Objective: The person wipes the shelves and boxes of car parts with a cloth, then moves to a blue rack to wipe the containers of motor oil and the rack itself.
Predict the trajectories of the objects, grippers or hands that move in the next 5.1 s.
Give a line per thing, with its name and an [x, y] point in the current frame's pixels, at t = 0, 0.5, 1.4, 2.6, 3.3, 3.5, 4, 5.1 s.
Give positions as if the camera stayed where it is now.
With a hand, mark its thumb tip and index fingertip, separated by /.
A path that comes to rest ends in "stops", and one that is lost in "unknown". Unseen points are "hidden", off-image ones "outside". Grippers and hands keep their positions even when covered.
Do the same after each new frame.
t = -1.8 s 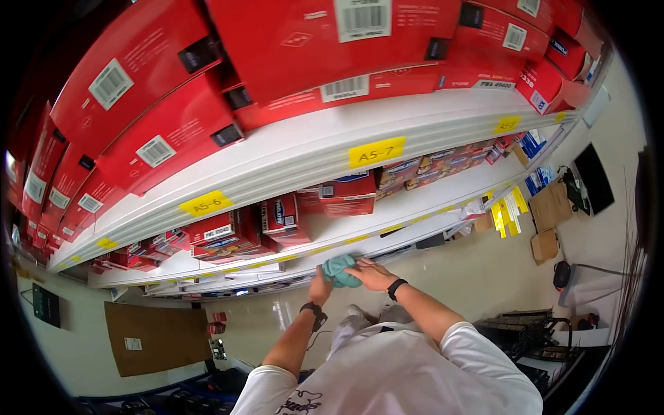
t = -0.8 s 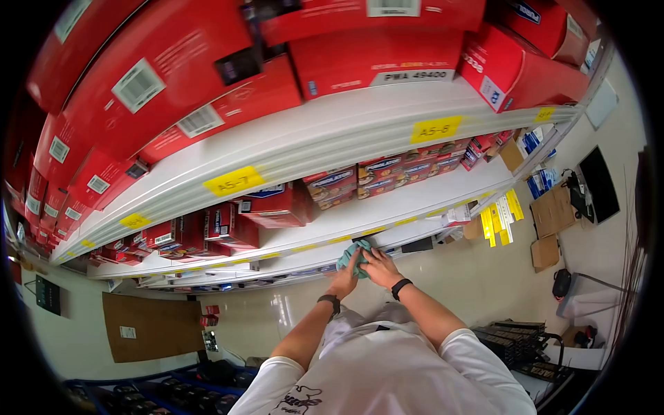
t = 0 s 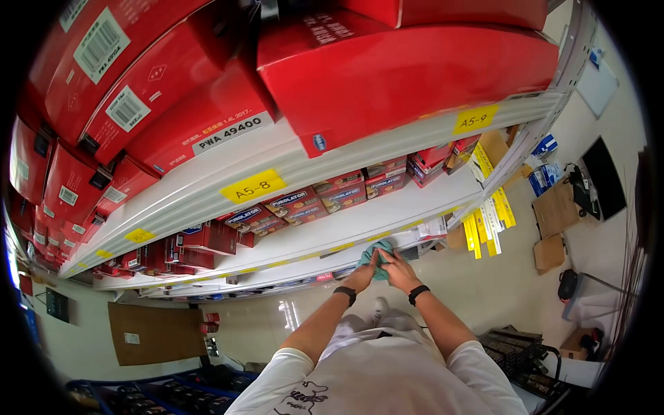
teal cleaning cloth: [378, 258] [400, 255] [385, 267] [457, 218] [419, 223] [398, 232] [316, 256] [215, 287]
left hand: [370, 273]/[374, 248] [390, 268]/[397, 242] [371, 279]/[374, 261] [432, 253]/[437, 210] [407, 254]/[412, 223] [379, 258]/[386, 232] [305, 278]/[309, 258] [214, 303]/[205, 289]
right hand: [391, 274]/[381, 269] [411, 266]/[403, 259] [397, 273]/[391, 244] [467, 231]/[477, 196] [426, 231]/[424, 203] [402, 238]/[400, 209] [329, 266]/[317, 237] [232, 292]/[207, 280]

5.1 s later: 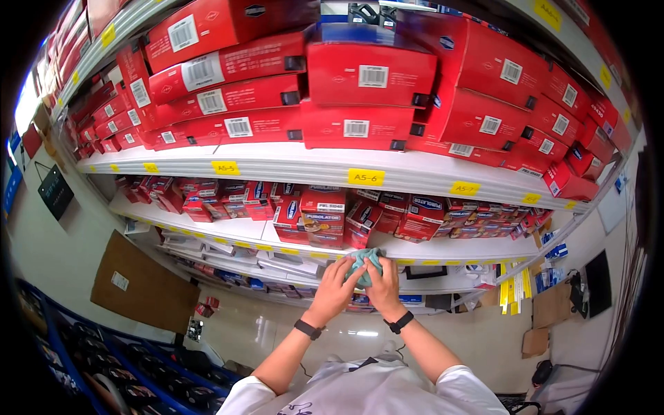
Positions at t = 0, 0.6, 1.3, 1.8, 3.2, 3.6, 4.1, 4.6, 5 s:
teal cleaning cloth: [364, 267] [358, 267] [340, 267] [293, 261] [246, 244] [235, 242] [205, 237] [180, 232] [169, 228]
left hand: [349, 284]/[364, 265] [343, 284]/[355, 266] [325, 281]/[339, 262] [276, 274]/[287, 256] [241, 260]/[247, 244] [228, 255]/[234, 243] [200, 249]/[200, 237] [176, 244]/[175, 231] [166, 245]/[164, 229]
right hand: [368, 277]/[363, 258] [368, 277]/[357, 262] [351, 278]/[341, 263] [304, 272]/[292, 255] [263, 264]/[250, 237] [253, 255]/[237, 236] [219, 250]/[205, 232] [192, 245]/[179, 226] [177, 242]/[165, 222]

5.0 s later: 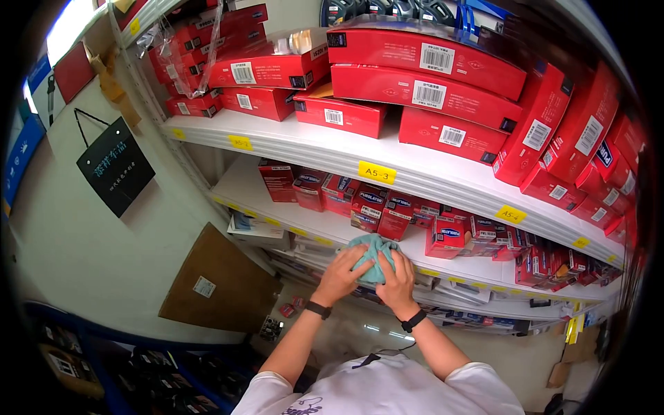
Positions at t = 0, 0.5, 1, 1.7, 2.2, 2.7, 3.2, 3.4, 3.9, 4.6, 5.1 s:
teal cleaning cloth: [373, 257] [380, 260] [413, 270] [393, 262] [339, 245] [289, 228] [247, 212] [236, 207] [230, 205] [279, 226] [330, 244]
left hand: [354, 277]/[371, 261] [362, 275]/[378, 261] [401, 284]/[417, 271] [380, 274]/[392, 264] [330, 255]/[337, 245] [280, 238]/[283, 225] [240, 222]/[241, 209] [231, 216]/[230, 204] [228, 215]/[225, 203] [274, 232]/[272, 220] [318, 252]/[325, 239]
right hand: [382, 276]/[379, 253] [388, 280]/[386, 255] [418, 287]/[421, 266] [398, 276]/[400, 259] [344, 262]/[344, 240] [296, 250]/[289, 221] [253, 224]/[247, 205] [242, 218]/[237, 201] [235, 215]/[229, 199] [289, 247]/[279, 216] [338, 266]/[333, 234]

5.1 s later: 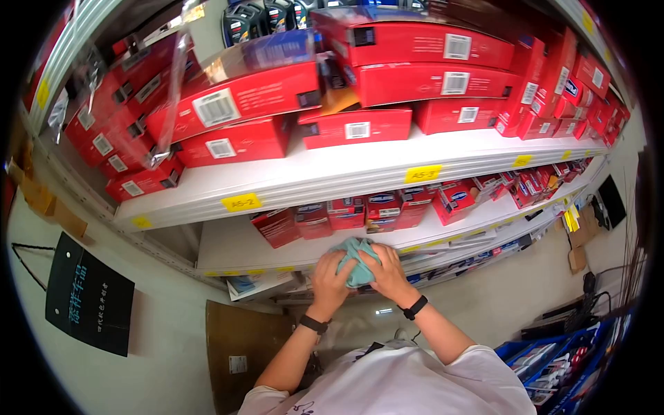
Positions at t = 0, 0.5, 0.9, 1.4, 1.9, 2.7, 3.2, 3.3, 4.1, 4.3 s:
teal cleaning cloth: [357, 261] [412, 251] [451, 241] [457, 240] [444, 243] [448, 243] [481, 233] [488, 230] [510, 232] [506, 239]
left hand: [348, 275]/[353, 259] [406, 262]/[415, 247] [445, 251]/[454, 238] [450, 251]/[458, 238] [433, 258]/[446, 239] [440, 257]/[452, 240] [472, 245]/[484, 231] [478, 243]/[490, 230] [501, 242]/[515, 227] [493, 252]/[512, 233]
right hand: [371, 277]/[358, 251] [420, 267]/[418, 240] [453, 254]/[458, 230] [460, 252]/[466, 230] [445, 256]/[450, 230] [449, 257]/[453, 232] [482, 240]/[487, 224] [489, 236]/[495, 222] [507, 244]/[514, 222] [505, 248]/[513, 223]

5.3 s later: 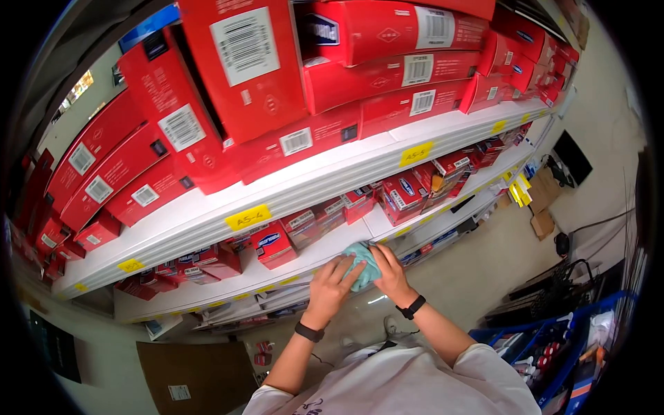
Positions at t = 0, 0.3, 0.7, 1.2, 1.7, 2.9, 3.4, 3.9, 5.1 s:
teal cleaning cloth: [361, 266] [386, 253] [421, 236] [455, 216] [432, 229] [424, 231] [458, 213] [481, 197] [449, 219]
left hand: [344, 283]/[363, 262] [372, 269]/[391, 247] [410, 249]/[429, 229] [449, 229]/[462, 210] [421, 245]/[439, 224] [411, 248]/[427, 230] [450, 225]/[462, 210] [474, 210]/[485, 194] [434, 240]/[447, 218]
right hand: [376, 272]/[371, 247] [396, 262]/[395, 236] [428, 242]/[430, 219] [456, 221]/[461, 202] [436, 234]/[438, 213] [433, 239]/[428, 217] [464, 215]/[463, 198] [483, 200]/[484, 185] [457, 221]/[455, 202]

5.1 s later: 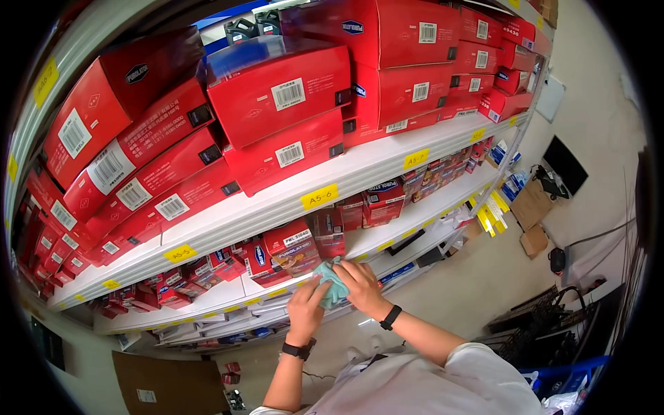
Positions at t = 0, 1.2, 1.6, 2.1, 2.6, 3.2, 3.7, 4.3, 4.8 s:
teal cleaning cloth: [332, 283] [411, 242] [448, 222] [451, 217] [424, 235] [413, 243] [427, 234] [463, 213] [484, 197]
left hand: [316, 303]/[328, 283] [397, 260]/[412, 241] [436, 237]/[449, 219] [441, 231]/[453, 215] [410, 251]/[426, 231] [397, 260]/[411, 240] [413, 249]/[426, 230] [453, 223]/[462, 208] [477, 206]/[485, 192]
right hand: [346, 284]/[337, 266] [420, 241]/[418, 227] [452, 221]/[452, 207] [453, 220]/[455, 205] [429, 237]/[431, 217] [419, 245]/[420, 226] [431, 235]/[434, 218] [462, 213]/[465, 200] [483, 198]/[484, 187]

